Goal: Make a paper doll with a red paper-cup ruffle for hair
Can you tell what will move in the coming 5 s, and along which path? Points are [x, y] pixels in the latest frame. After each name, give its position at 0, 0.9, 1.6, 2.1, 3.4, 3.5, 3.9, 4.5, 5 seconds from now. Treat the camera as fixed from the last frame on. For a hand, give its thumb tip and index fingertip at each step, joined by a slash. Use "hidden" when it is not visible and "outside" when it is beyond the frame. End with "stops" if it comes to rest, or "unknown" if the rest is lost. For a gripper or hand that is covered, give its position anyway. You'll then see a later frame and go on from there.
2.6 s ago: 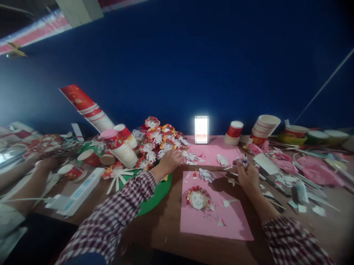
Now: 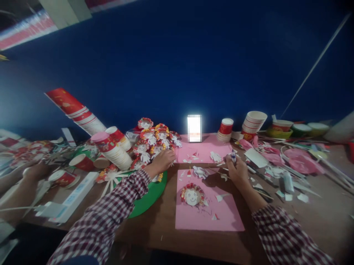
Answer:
tiny paper cutout: hidden [187, 170] [188, 171] [189, 171] [188, 173] [188, 173] [187, 174] [171, 184] [156, 178]
left hand: [173, 161]/[175, 160] [188, 171]/[191, 170] [187, 173]/[190, 171] [187, 173]/[190, 171] [187, 176]/[191, 173] [187, 175]/[191, 173] [185, 177]/[189, 174] [170, 186]/[173, 183] [155, 181]/[157, 178]
right hand: [227, 155]/[225, 160] [225, 157]/[225, 156] [230, 157]/[229, 153] [232, 156]/[231, 153] [231, 161]/[234, 156] [230, 161]/[234, 156] [230, 161]/[234, 157] [230, 159]/[235, 156] [228, 160]/[231, 156]

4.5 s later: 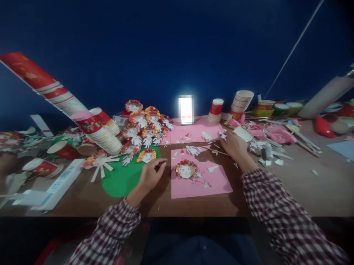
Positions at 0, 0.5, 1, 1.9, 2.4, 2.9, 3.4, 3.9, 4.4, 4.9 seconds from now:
white marker with purple band: [223, 136] [223, 137] [225, 136] [205, 142] [205, 148] [199, 153] stops
tiny paper cutout: [165, 161] [150, 158] [167, 151] [179, 156] [185, 158] stops
left hand: [164, 163]/[167, 161] [148, 160]/[150, 158] [167, 154]/[169, 152] [186, 160]/[187, 156] [186, 161]/[187, 157] [185, 162]/[187, 158] [184, 163]/[187, 158] [183, 163]/[187, 158] [185, 162]/[187, 159] [187, 161]/[187, 159]
right hand: [220, 136]/[224, 134] [219, 136]/[221, 133] [225, 138]/[228, 135] [203, 140]/[203, 138] [198, 149]/[199, 151] [194, 155]/[195, 158] stops

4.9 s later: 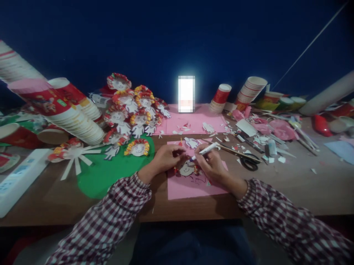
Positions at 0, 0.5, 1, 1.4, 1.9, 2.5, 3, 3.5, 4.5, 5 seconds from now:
white marker with purple band: [205, 151] [201, 155] [200, 155] [201, 155] [202, 154] [200, 155] [199, 157] [200, 155] [246, 143] [231, 142]
tiny paper cutout: [186, 152] [186, 153] [187, 152] [186, 153] [187, 153] [187, 153] [186, 153] [186, 152] [182, 143] [182, 143]
left hand: [187, 156]/[186, 153] [187, 157]/[186, 153] [187, 157]/[186, 153] [187, 156]/[186, 153] [187, 156]/[187, 154] [187, 156]/[187, 154] [186, 156]/[187, 154] [187, 155]/[187, 153] [182, 145]/[183, 144] [182, 145]/[184, 143]
right hand: [196, 154]/[196, 157] [192, 159]/[192, 160] [192, 159]/[191, 162] [193, 159]/[192, 160] [193, 157]/[194, 159] [192, 160]/[192, 163] [191, 161]/[192, 164] [192, 161]/[191, 162] [244, 141]/[241, 135] [224, 137]/[224, 133]

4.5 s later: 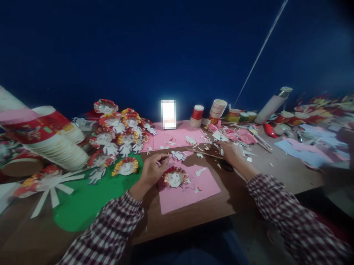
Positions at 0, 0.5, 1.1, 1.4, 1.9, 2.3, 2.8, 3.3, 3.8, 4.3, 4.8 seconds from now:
white marker with purple band: [221, 150] [209, 150] [186, 161] [183, 164] [198, 148] [192, 147] [190, 148] [186, 153] [187, 152] [205, 145] [208, 153]
left hand: [169, 159]/[170, 157] [169, 159]/[171, 157] [174, 161]/[174, 160] [174, 161]/[174, 161] [166, 155]/[167, 155] [169, 156]/[169, 156] [170, 158]/[171, 156] [169, 158]/[170, 157] [171, 160]/[173, 156] [167, 158]/[169, 154] [176, 171]/[178, 162]
right hand: [219, 148]/[217, 144] [203, 147]/[203, 144] [176, 159]/[175, 156] [176, 164]/[173, 161] [189, 147]/[186, 152] [188, 144]/[189, 151] [187, 146]/[187, 152] [181, 151]/[183, 155] [182, 151]/[184, 155] [198, 144]/[198, 143] [209, 154]/[203, 148]

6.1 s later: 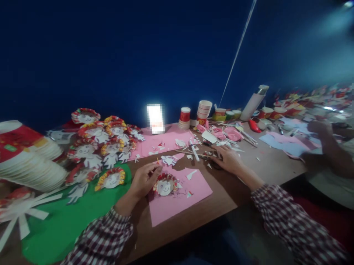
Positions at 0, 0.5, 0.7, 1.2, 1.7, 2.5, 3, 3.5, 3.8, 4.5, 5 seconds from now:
small glue bottle: [229, 149] [229, 149] [229, 149] [229, 149] [229, 149] [230, 147] [187, 149] [165, 161] [166, 162] [167, 160] [170, 158]
tiny paper cutout: hidden hidden hidden hidden hidden hidden [158, 163] [156, 167] [155, 164] [141, 156] [136, 157]
left hand: [162, 168]/[164, 168] [158, 165]/[162, 169] [158, 166]/[162, 169] [159, 166]/[160, 174] [160, 166]/[162, 173] [158, 165]/[160, 168] [157, 166]/[160, 162] [158, 168]/[158, 162] [154, 165]/[157, 165] [143, 156]/[143, 156] [138, 156]/[136, 155]
right hand: [212, 155]/[211, 146] [211, 145]/[209, 143] [205, 149]/[202, 146] [193, 153]/[191, 150] [192, 151]/[190, 149] [229, 148]/[231, 146] [190, 153]/[186, 150] [170, 166]/[168, 161] [171, 166]/[168, 162] [172, 166]/[169, 160] [173, 163]/[171, 158]

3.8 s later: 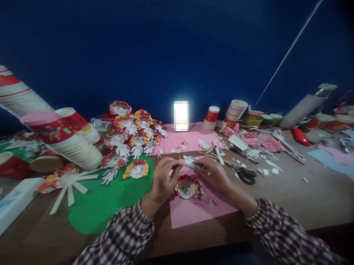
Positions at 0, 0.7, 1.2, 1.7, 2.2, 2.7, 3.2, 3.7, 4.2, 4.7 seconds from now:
small glue bottle: [191, 163] [192, 162] [195, 160] [197, 158] stops
tiny paper cutout: [180, 164] [166, 152] [161, 152] [161, 151] [166, 155] [166, 155] [164, 150] [165, 156] [166, 153] [165, 152]
left hand: [180, 165]/[182, 165] [168, 153]/[168, 152] [163, 152]/[161, 151] [162, 151]/[161, 151] [167, 154]/[166, 155] [166, 154]/[166, 154] [164, 153]/[165, 148] [168, 156]/[168, 160] [166, 155]/[168, 153] [166, 154]/[167, 152]

